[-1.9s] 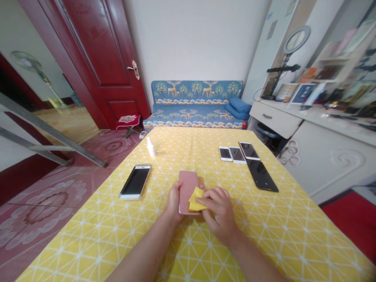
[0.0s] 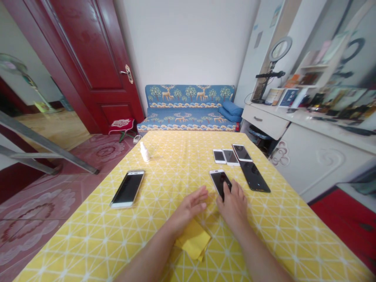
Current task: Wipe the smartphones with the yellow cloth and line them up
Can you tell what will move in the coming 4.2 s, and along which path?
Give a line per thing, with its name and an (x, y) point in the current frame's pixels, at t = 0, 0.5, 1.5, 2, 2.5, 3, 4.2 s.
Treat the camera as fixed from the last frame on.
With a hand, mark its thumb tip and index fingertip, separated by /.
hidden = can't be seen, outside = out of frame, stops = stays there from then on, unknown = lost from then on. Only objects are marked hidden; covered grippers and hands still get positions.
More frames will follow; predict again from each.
pink-backed smartphone: (223, 185) (235, 180) (235, 175) stops
yellow cloth: (194, 240) (194, 240) (194, 240) (194, 240) (194, 240) (187, 242) (195, 200)
white smartphone: (128, 188) (128, 188) (128, 188) (128, 188) (131, 184) (134, 185) (187, 191)
left hand: (206, 205)/(207, 187) (205, 202)/(206, 191) (207, 204)/(208, 193) (199, 195)/(201, 188) (141, 186)/(128, 178) (145, 188)/(125, 180) (182, 181)/(192, 183)
right hand: (220, 196)/(225, 183) (228, 185)/(236, 180) (230, 181)/(236, 175) (219, 182)/(220, 175) (201, 194)/(200, 193) (186, 244)/(183, 233) (201, 192)/(200, 194)

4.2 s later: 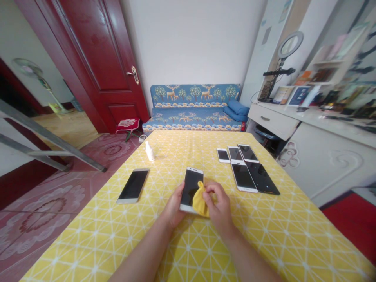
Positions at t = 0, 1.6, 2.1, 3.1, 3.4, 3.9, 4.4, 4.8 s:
yellow cloth: (200, 201) (190, 202) (216, 190) (192, 196) (192, 193) (186, 200) (190, 203) (202, 190)
white smartphone: (192, 190) (201, 188) (202, 199) (181, 184) (181, 181) (176, 188) (180, 191) (191, 203)
left hand: (187, 181)/(196, 183) (199, 194)/(201, 193) (203, 202)/(209, 188) (179, 185)/(180, 180) (179, 185)/(177, 179) (178, 178)/(186, 179) (171, 176)/(194, 180) (188, 182)/(204, 192)
right hand: (205, 192)/(205, 194) (198, 197)/(189, 187) (219, 179)/(214, 179) (195, 192)/(196, 197) (191, 194)/(192, 197) (197, 202)/(186, 195) (195, 198)/(193, 199) (206, 188)/(203, 192)

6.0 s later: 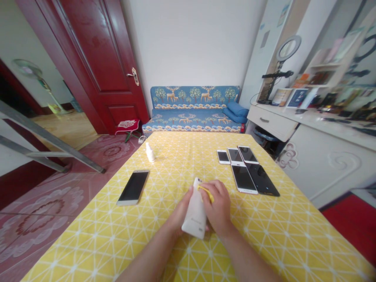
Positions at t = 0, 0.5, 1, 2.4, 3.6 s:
yellow cloth: (207, 193) (201, 200) (190, 236) stops
white smartphone: (196, 208) (193, 208) (179, 187) (220, 177) (227, 177)
gold smartphone: (133, 187) (133, 187) (133, 187) (134, 185) (174, 185)
left hand: (193, 186)/(210, 201) (193, 186)/(205, 200) (182, 181)/(177, 175) (147, 183)/(137, 179) (176, 182)/(177, 180)
right hand: (204, 190)/(200, 187) (199, 196)/(193, 193) (188, 204)/(189, 191) (215, 182)/(212, 174) (192, 203)/(191, 204)

